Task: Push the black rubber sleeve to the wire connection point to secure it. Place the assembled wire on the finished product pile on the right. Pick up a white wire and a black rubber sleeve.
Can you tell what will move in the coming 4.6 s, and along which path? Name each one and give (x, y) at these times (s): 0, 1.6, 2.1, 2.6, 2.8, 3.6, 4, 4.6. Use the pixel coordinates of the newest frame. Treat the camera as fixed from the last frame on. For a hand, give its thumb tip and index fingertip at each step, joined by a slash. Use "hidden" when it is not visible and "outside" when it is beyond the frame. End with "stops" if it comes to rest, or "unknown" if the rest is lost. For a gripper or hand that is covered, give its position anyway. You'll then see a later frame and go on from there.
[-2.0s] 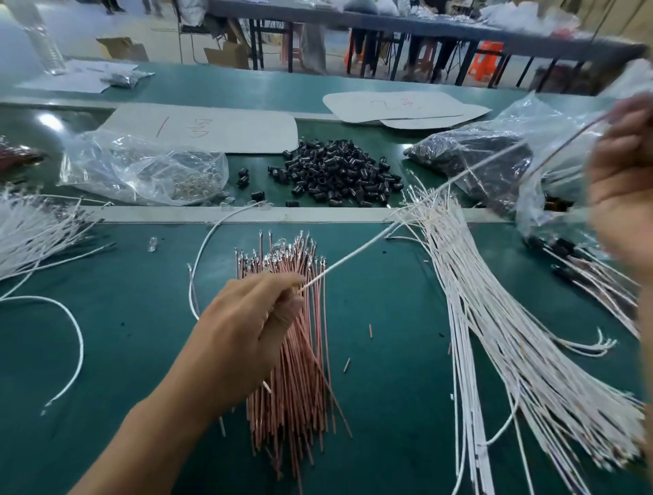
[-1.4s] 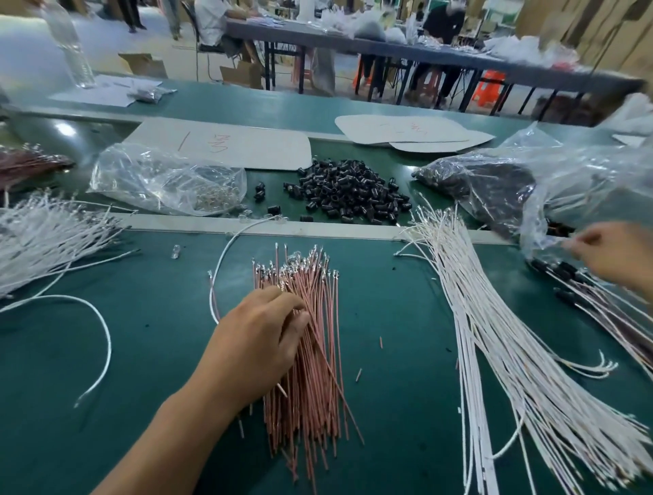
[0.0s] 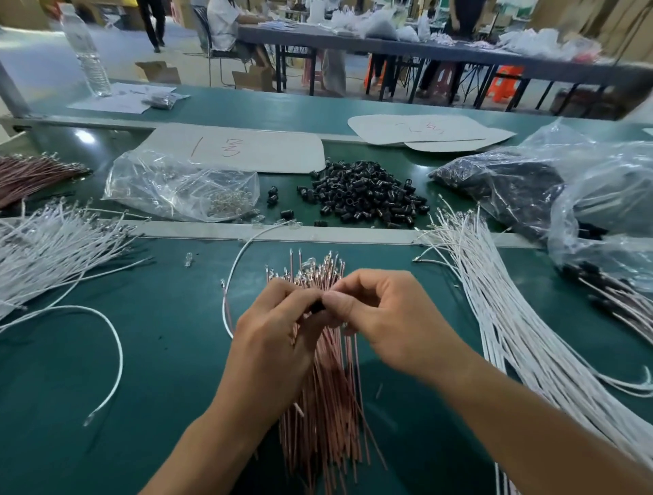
black rubber sleeve: (316, 305) (308, 304) (310, 302) hidden hidden hidden (330, 322) (338, 323)
white wire: hidden (563, 204) (441, 255) (425, 304) (408, 323) (371, 311) (366, 321) (360, 338)
left hand: (330, 306)/(329, 292) (322, 306)/(322, 309) (326, 311)/(329, 305) (296, 296)/(312, 285) (324, 322)/(330, 314) (352, 341)/(345, 334) (346, 333)/(341, 322) (347, 328)/(355, 321)
right hand: (322, 296)/(324, 305) (628, 127)/(603, 123) (454, 262)/(445, 267) (433, 306)/(427, 315) (415, 316)/(407, 294) (387, 311)/(381, 313) (383, 321)/(379, 323) (367, 334)/(365, 335)

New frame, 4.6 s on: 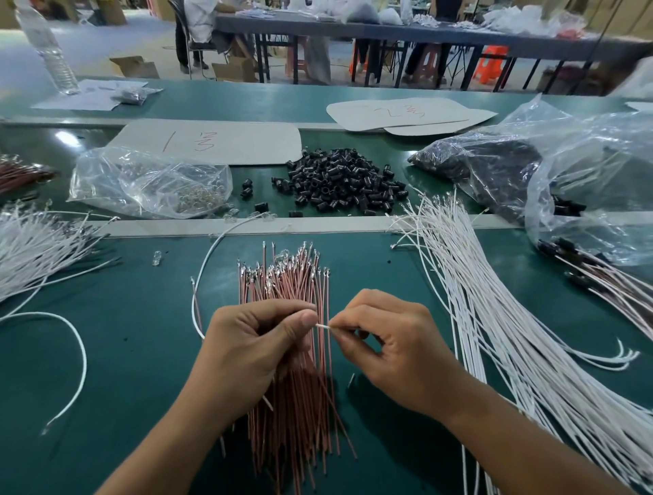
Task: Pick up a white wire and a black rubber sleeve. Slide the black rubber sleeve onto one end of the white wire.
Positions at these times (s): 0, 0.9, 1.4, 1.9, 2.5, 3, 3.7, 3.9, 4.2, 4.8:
black rubber sleeve: (304, 313) (317, 314) (324, 319) (329, 322) (397, 280) (326, 317) (276, 281) (278, 287) (290, 298) (307, 313)
white wire: (325, 327) (333, 318) (370, 323) (356, 325) (265, 271) (190, 369) (162, 386) (164, 385) (174, 379) (187, 363)
reddish-brown wire: hidden hidden hidden hidden hidden hidden (326, 336) (452, 254) (360, 283) (349, 287)
left hand: (309, 318)/(319, 310) (309, 316)/(311, 309) (320, 330)/(311, 312) (315, 329)/(325, 313) (130, 271)/(135, 260) (327, 317)/(334, 308) (274, 288)/(282, 278) (284, 294)/(288, 282) (296, 306)/(302, 293) (308, 323)/(314, 310)
right hand: (334, 323)/(332, 323) (341, 318)/(342, 327) (344, 312)/(349, 326) (332, 323)/(326, 319) (405, 284)/(398, 277) (337, 313)/(334, 298) (344, 326)/(335, 322) (463, 247)/(453, 236) (373, 282)/(372, 285) (364, 287)/(360, 289)

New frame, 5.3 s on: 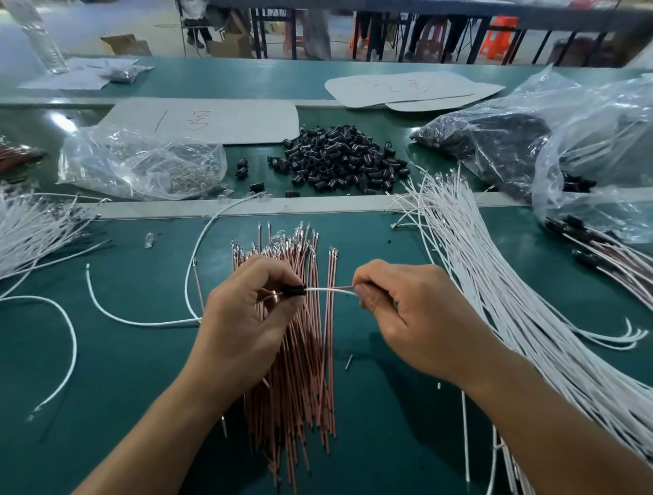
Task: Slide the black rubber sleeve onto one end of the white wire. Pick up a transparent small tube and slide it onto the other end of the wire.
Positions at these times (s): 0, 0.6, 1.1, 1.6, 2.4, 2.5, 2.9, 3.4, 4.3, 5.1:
black rubber sleeve: (293, 292) (296, 294) (300, 294) (322, 309) (375, 267) (379, 265) (303, 288) (322, 309) hidden hidden
white wire: (184, 322) (184, 322) (188, 322) (200, 326) (248, 303) (238, 302) (184, 325) (193, 343) (166, 344) (158, 346)
reddish-brown wire: (349, 287) (348, 288) (350, 286) (353, 305) (309, 271) (300, 274) (192, 313) (219, 324) (211, 327) (208, 333)
left hand: (300, 300)/(301, 286) (303, 305)/(302, 290) (306, 304)/(305, 288) (328, 312)/(334, 295) (228, 281)/(255, 269) (221, 276)/(235, 266) (296, 296)/(309, 285) (328, 319)/(334, 294) (315, 300)/(325, 291) (312, 297)/(314, 296)
right hand: (362, 286)/(361, 295) (363, 286)/(363, 298) (363, 286)/(366, 298) (340, 301)/(337, 304) (375, 269)/(368, 262) (381, 268)/(371, 259) (355, 296)/(345, 270) (340, 307)/(330, 295) (263, 193)/(264, 188) (302, 199)/(297, 191)

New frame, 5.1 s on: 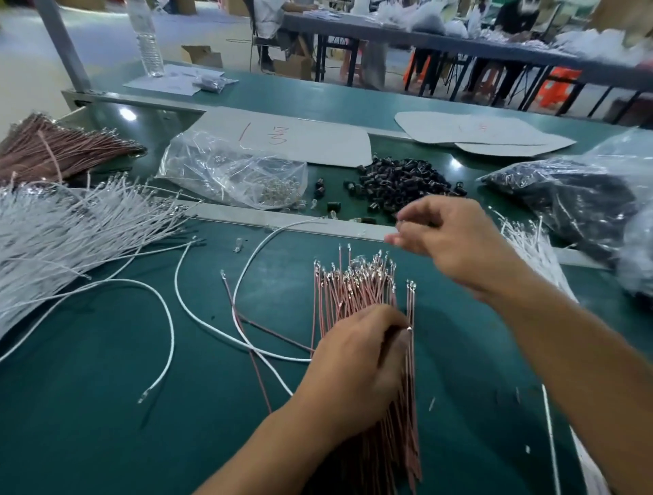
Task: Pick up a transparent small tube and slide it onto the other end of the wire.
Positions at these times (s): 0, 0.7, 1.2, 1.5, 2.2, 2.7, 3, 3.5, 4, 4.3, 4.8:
black rubber sleeve: hidden hidden hidden hidden (395, 348) (407, 356) (410, 361) (397, 377) (374, 390) (375, 375) (392, 366)
white wire: (255, 350) (275, 348) (271, 348) (272, 348) (300, 353) (299, 357) (304, 358) (288, 353) (270, 355) (270, 355) (282, 361)
reddish-brown wire: (301, 346) (308, 341) (305, 343) (308, 343) (301, 350) (385, 376) (389, 379) (365, 392) (341, 403) (349, 388) (405, 342)
small transparent tube: (396, 228) (413, 327) (412, 326) (412, 331) (409, 298) (416, 298) (420, 303) (420, 324) (409, 351) (412, 334) (409, 302)
left hand: (410, 331)/(408, 329) (403, 329)/(415, 334) (404, 334)/(415, 338) (405, 338)/(418, 339) (412, 317)/(414, 314) (420, 324)/(418, 311) (429, 328)/(422, 315) (430, 361)/(412, 344) (422, 382)/(407, 368) (413, 350)/(415, 350) (405, 321)/(405, 316)
right hand: (398, 230)/(395, 221) (416, 332)/(411, 318) (416, 323)/(411, 332) (416, 326)/(410, 334) (411, 324)/(406, 314) (425, 323)/(427, 314) (427, 330)/(431, 318) (415, 351)/(422, 333) (401, 366)/(396, 343) (407, 353)/(408, 325) (420, 340)/(415, 330)

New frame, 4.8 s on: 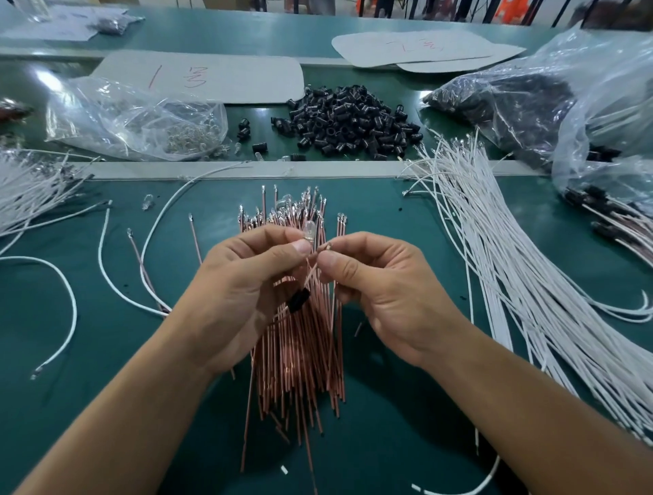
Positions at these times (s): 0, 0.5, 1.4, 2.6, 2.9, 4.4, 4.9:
black rubber sleeve: (298, 300) (295, 317) (297, 334) (297, 289) (297, 278) (325, 260) (342, 251)
white wire: (163, 313) (163, 313) (156, 316) (132, 300) (141, 289) (186, 309) (197, 303)
reddish-brown wire: (309, 274) (262, 338) (249, 351) (312, 281) (323, 262) (186, 306) (202, 300)
small transparent tube: (309, 231) (319, 246) (321, 265) (338, 275) (358, 253) hidden hidden
left hand: (308, 252)/(308, 246) (314, 266)/(317, 259) (320, 284)/(318, 283) (310, 303)/(313, 274) (289, 286)/(294, 295) (320, 263)/(334, 265) (323, 257)/(334, 258)
right hand: (324, 268)/(320, 260) (316, 276)/(312, 272) (313, 290)/(315, 289) (334, 283)/(327, 276) (351, 265)/(347, 256) (337, 264)/(325, 241) (331, 260)/(324, 244)

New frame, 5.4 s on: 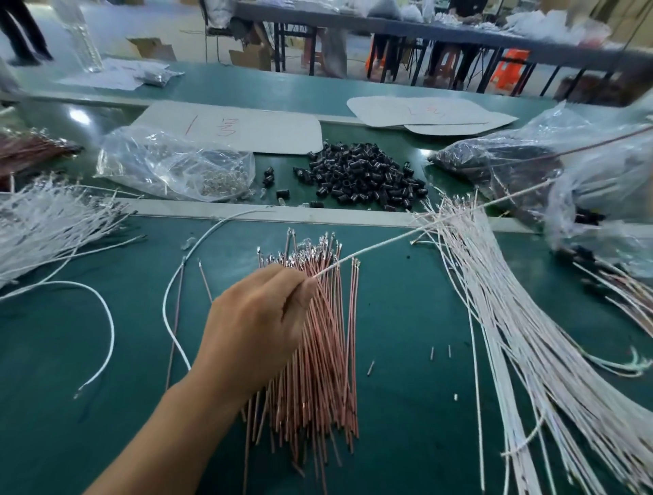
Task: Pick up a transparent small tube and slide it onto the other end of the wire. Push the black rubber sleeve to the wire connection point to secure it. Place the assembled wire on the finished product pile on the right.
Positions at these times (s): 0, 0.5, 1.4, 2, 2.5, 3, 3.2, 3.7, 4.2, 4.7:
black rubber sleeve: (498, 255) (589, 230) hidden hidden hidden hidden hidden hidden hidden hidden
white wire: (480, 207) outside hidden hidden hidden hidden hidden hidden hidden hidden
reddish-brown wire: (576, 150) outside hidden hidden hidden hidden hidden hidden hidden hidden
black rubber sleeve: hidden hidden hidden (346, 176) (296, 269) (289, 267) hidden hidden hidden (312, 274)
white wire: hidden hidden hidden hidden hidden (499, 322) (553, 258) (450, 223) (366, 264) (363, 273)
left hand: (309, 280)/(306, 293) (312, 292)/(307, 303) (317, 286)/(314, 294) (303, 278)/(305, 268) (309, 272)/(314, 266) (307, 262)/(308, 259) (300, 263)/(319, 251) (344, 284)/(354, 306) (305, 277)/(323, 261) (322, 291)/(322, 268)
right hand: outside (554, 261)/(558, 260) (357, 205)/(362, 191) (352, 182)/(345, 182) (449, 270)/(464, 273) (468, 256)/(468, 265) (518, 159)/(520, 168) (487, 199)/(480, 204) (383, 267)/(371, 269) (383, 271)/(368, 264)

